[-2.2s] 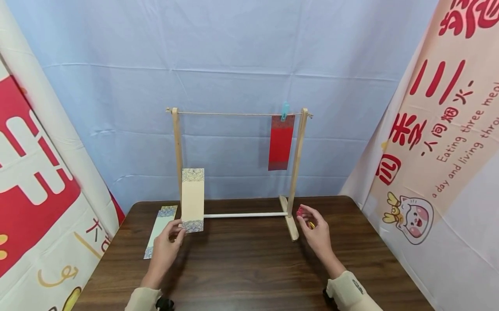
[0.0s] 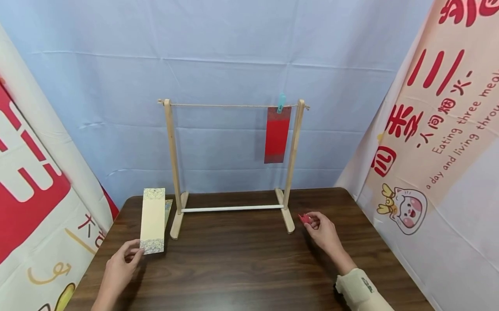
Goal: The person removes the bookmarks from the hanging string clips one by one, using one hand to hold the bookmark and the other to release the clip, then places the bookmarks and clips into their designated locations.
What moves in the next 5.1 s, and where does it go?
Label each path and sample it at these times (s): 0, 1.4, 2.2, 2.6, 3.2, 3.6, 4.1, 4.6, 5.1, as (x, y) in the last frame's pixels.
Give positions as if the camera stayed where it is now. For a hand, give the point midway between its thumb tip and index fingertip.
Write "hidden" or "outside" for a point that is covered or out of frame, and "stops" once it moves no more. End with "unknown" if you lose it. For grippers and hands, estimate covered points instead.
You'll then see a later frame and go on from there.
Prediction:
cream bookmark with patterned ends: (153, 220) (152, 230) (155, 229) (155, 229) stops
red clothespin: (306, 219) (309, 228) (309, 228) (309, 229) (308, 228) (309, 228) (309, 231) stops
right hand: (312, 219) (314, 230) (313, 230) (313, 230) (313, 229) (312, 227) (312, 221) (307, 214) (308, 203)

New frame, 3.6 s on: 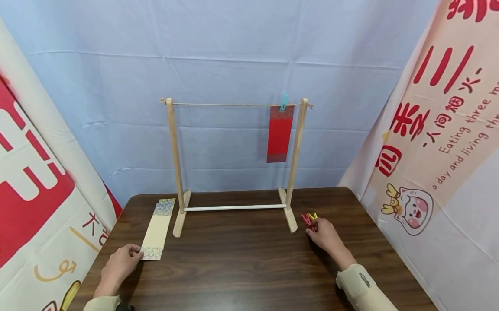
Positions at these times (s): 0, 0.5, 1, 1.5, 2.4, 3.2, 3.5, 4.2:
cream bookmark with patterned ends: (157, 231) (157, 232) (156, 233) (156, 233) (150, 242) stops
left hand: (147, 251) (147, 252) (148, 252) (149, 247) (167, 229) (184, 215) (191, 211) (205, 205)
right hand: (315, 227) (315, 221) (310, 214) (311, 203) (310, 190) (312, 181) (311, 177) (309, 167)

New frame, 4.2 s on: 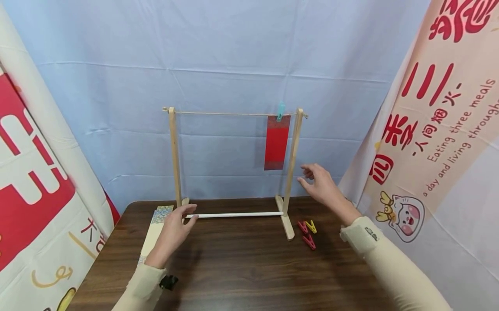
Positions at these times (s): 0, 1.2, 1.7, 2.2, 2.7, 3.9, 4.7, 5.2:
left hand: (203, 211) (223, 199) (229, 192) (232, 191) (237, 188) (249, 180) (257, 176) (262, 175)
right hand: (305, 173) (302, 156) (298, 148) (296, 144) (294, 138) (293, 122) (291, 111) (289, 107)

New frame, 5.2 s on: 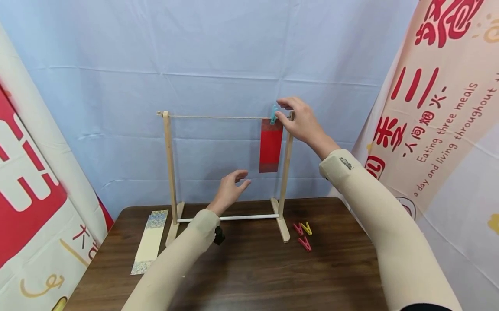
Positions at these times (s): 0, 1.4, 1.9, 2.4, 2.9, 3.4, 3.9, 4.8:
red bookmark: (271, 146) (269, 148) (271, 149) (270, 150) (268, 152) (261, 154) (256, 156) (246, 157)
left hand: (257, 177) (267, 174) (267, 175) (266, 176) (264, 177) (259, 179) (254, 181) (245, 184)

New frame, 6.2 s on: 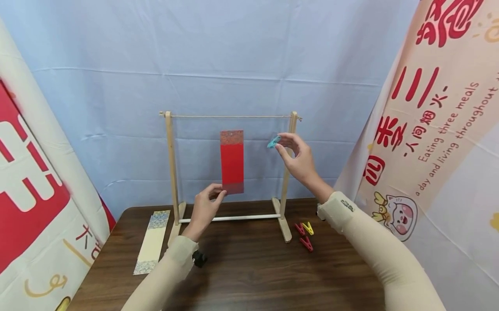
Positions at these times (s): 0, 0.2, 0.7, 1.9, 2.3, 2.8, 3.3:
red bookmark: (232, 162) (229, 163) (224, 167) (210, 179) (203, 183) (191, 188) (184, 197)
light blue clothespin: (274, 143) (275, 145) (279, 155) (288, 173) (290, 179) (298, 186) (302, 194)
left hand: (231, 190) (229, 190) (223, 194) (210, 206) (203, 211) (192, 215) (185, 221)
right hand: (283, 141) (284, 143) (287, 151) (293, 172) (297, 178) (304, 185) (308, 192)

